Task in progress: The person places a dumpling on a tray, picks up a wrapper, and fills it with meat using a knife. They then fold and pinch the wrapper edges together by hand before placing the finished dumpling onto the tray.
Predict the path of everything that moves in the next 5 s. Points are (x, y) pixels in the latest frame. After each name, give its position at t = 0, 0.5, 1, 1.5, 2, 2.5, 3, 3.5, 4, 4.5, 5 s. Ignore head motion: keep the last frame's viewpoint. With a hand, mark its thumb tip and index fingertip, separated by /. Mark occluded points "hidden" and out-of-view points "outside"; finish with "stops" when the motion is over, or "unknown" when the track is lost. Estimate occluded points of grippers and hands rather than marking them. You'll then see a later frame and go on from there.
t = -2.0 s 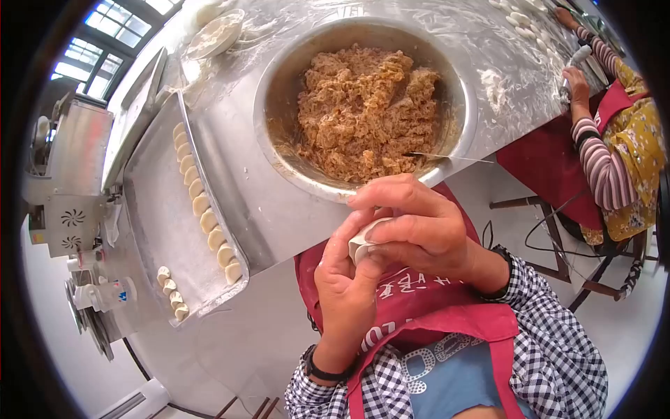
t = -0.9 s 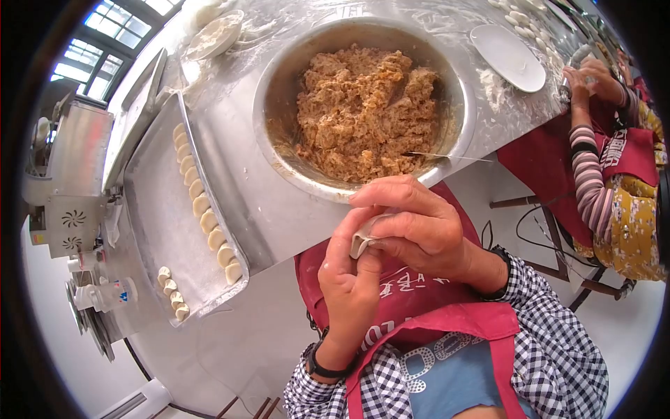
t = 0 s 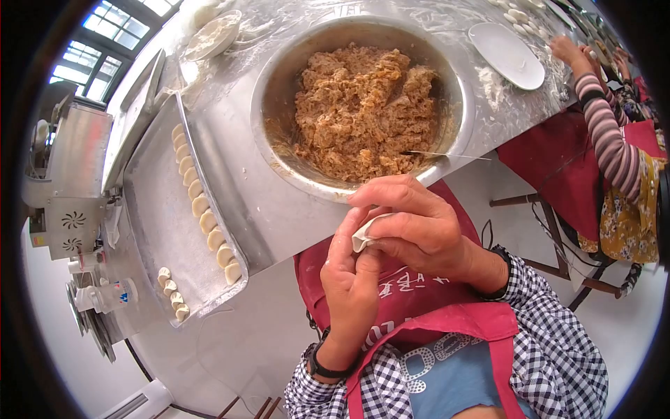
white crescent dumpling: (370, 234) (373, 240) (369, 236) (382, 243) (383, 242) (375, 247) (379, 250) (380, 252) (385, 252) (390, 252) (384, 242)
left hand: (373, 241)/(361, 207) (374, 248)/(354, 206) (373, 243)/(362, 206) (377, 256)/(360, 204) (369, 253)/(369, 211) (359, 246)/(380, 219) (338, 241)/(384, 221) (339, 244)/(383, 217) (344, 245)/(388, 218) (345, 244)/(386, 220) (361, 239)/(382, 214)
right hand: (375, 238)/(379, 228) (381, 241)/(381, 231) (375, 243)/(379, 228) (380, 247)/(381, 237) (379, 249)/(384, 234) (374, 259)/(384, 245) (385, 256)/(389, 247) (384, 265)/(389, 257) (387, 278)/(388, 258) (384, 264)/(383, 256) (385, 260)/(384, 249)

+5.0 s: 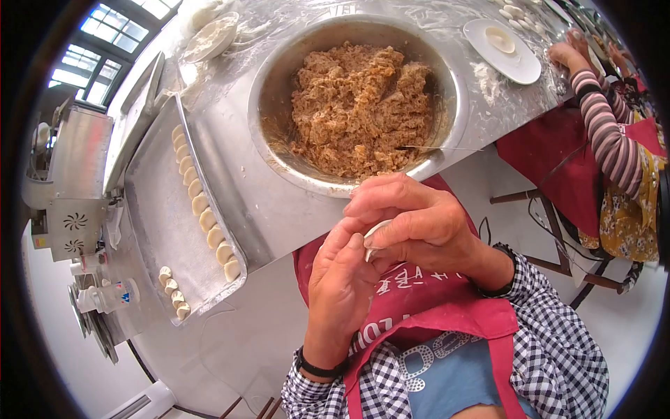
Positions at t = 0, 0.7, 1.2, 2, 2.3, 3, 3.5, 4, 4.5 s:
white crescent dumpling: (377, 235) (371, 228) (364, 230) (353, 233) (343, 242) (357, 237) (361, 233) (369, 236) (380, 236)
left hand: (354, 232)/(374, 208) (350, 228)/(370, 202) (335, 229)/(358, 199) (313, 220)/(341, 189) (314, 225)/(342, 195) (313, 224)/(349, 199) (320, 225)/(361, 203) (329, 219)/(380, 199) (347, 222)/(393, 199)
right hand: (378, 253)/(376, 242) (373, 239)/(371, 234) (371, 232)/(374, 224) (346, 247)/(340, 213) (350, 254)/(342, 220) (357, 256)/(349, 220) (364, 254)/(363, 239) (376, 260)/(374, 249) (383, 257)/(387, 248)

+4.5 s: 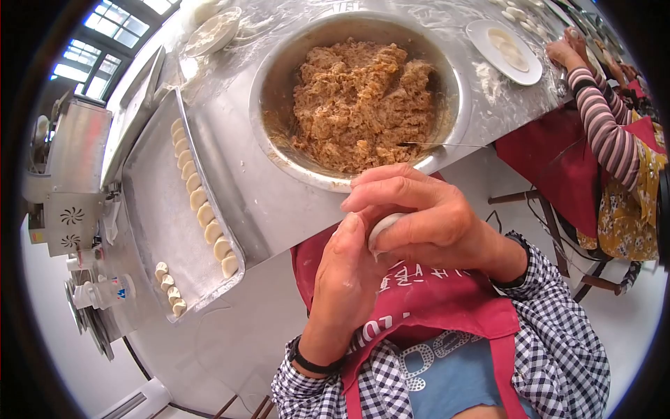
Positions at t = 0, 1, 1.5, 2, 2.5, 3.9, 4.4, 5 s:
white crescent dumpling: (383, 230) (377, 239) (379, 228) (379, 229) (379, 225) (366, 214) (358, 224) (324, 231)
left hand: (351, 215)/(396, 193) (356, 212)/(398, 199) (352, 214)/(398, 203) (335, 213)/(389, 198) (336, 207)/(386, 192) (323, 198)/(353, 175) (325, 196)/(356, 173) (294, 211)/(332, 185)
right hand: (386, 252)/(391, 242) (384, 245)/(389, 236) (384, 254)/(378, 243) (380, 249)/(380, 242) (379, 245)/(381, 234) (359, 227)/(355, 197) (359, 229)/(352, 201) (337, 231)/(329, 199)

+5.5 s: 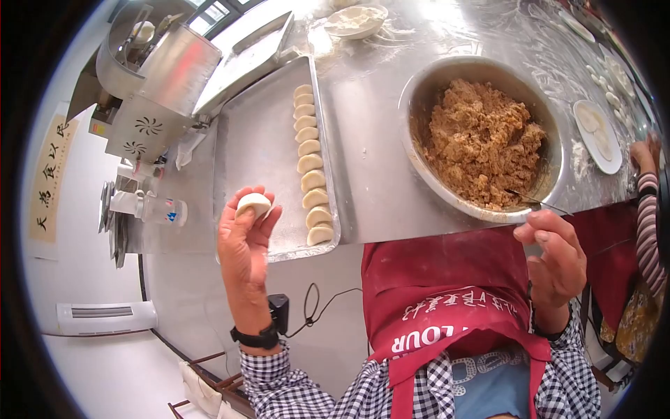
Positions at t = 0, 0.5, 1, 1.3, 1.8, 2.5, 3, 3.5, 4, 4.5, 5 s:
white crescent dumpling: (253, 203) (214, 97) (289, 76) (300, 81) (299, 78) (304, 82) stops
round white dumpling wrapper: hidden hidden hidden hidden hidden hidden (601, 124) (594, 127) (610, 138) (513, 239) (448, 229)
left hand: (251, 207)/(249, 188) (215, 101)/(219, 93) (291, 81)/(290, 77) (298, 85)/(296, 81) (293, 87)/(295, 81) (285, 92)/(283, 82) (247, 99)/(254, 87) (357, 244)/(368, 227) (453, 235)/(461, 218) (509, 248)/(504, 209) (452, 223)/(447, 209)
right hand: (527, 256)/(540, 234) (582, 221)/(592, 193) (590, 202)/(597, 174) (575, 194)/(581, 166) (573, 193)/(578, 167) (603, 177)/(604, 163) (601, 131)/(602, 127) (597, 126)/(596, 124) (610, 123)/(611, 122) (528, 217)/(523, 204) (565, 216)/(570, 197)

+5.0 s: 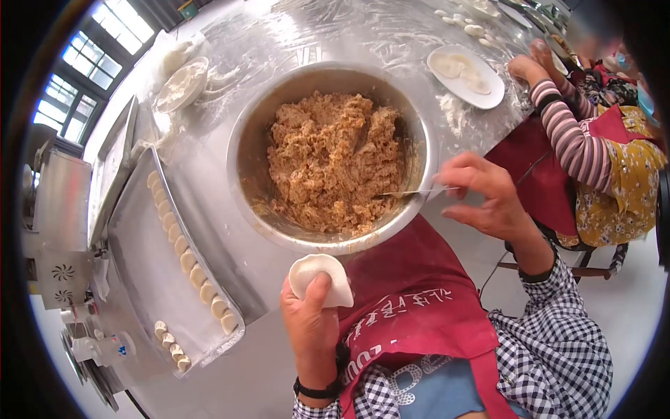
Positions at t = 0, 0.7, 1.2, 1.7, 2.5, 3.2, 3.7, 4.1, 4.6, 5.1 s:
round white dumpling wrapper: (320, 281) (319, 285) (316, 284) (321, 287) (340, 282) (345, 291) (350, 290) (345, 290) (346, 292) (339, 289)
flat metal filling knife: (419, 192) (378, 191) (379, 182) (387, 184) (387, 277) (397, 258) (403, 265) (398, 257) (394, 257) (403, 250)
left hand: (320, 274)/(313, 258) (301, 280)/(303, 264) (293, 279)/(299, 262) (297, 281)/(304, 263) (311, 273)/(334, 254) (313, 282)/(337, 261) (315, 277)/(344, 258) (310, 278)/(335, 259) (312, 279)/(337, 260) (306, 280)/(325, 258)
right hand: (450, 198)/(446, 177) (382, 194)/(375, 185) (393, 151)/(388, 152) (401, 164)/(395, 162) (430, 277)/(428, 275) (431, 240)/(424, 234) (428, 243)/(421, 240) (434, 229)/(424, 224) (425, 233)/(417, 228) (450, 229)/(443, 219)

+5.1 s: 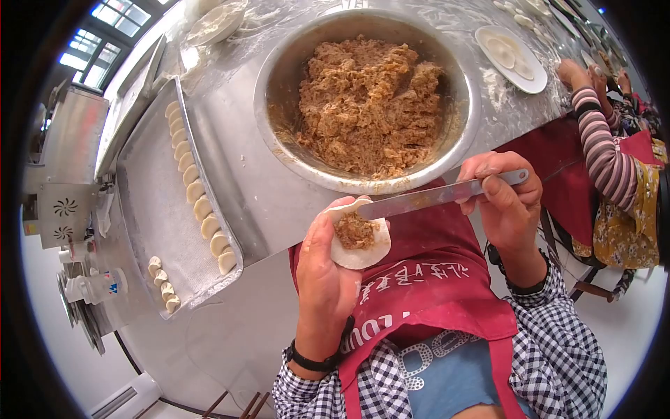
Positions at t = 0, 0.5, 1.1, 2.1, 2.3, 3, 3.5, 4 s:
round white dumpling wrapper: (357, 234) (357, 223) (366, 231) (361, 239) (361, 238) (367, 238) (371, 238) (365, 245)
flat metal filling knife: (440, 195) (451, 163) (456, 159) stops
left hand: (322, 216)/(347, 198) (317, 207)/(344, 184) (329, 211)/(364, 187) (379, 249)/(364, 207) (376, 251)/(364, 210) (392, 243)/(367, 206) (394, 243)/(366, 196) (396, 244)/(361, 198)
right hand: (492, 182)/(487, 169) (484, 192)/(498, 185) (431, 250)/(430, 233) (395, 227)/(403, 204) (392, 230)/(399, 205) (384, 238)/(397, 213) (387, 236)/(398, 205) (383, 242)/(395, 225)

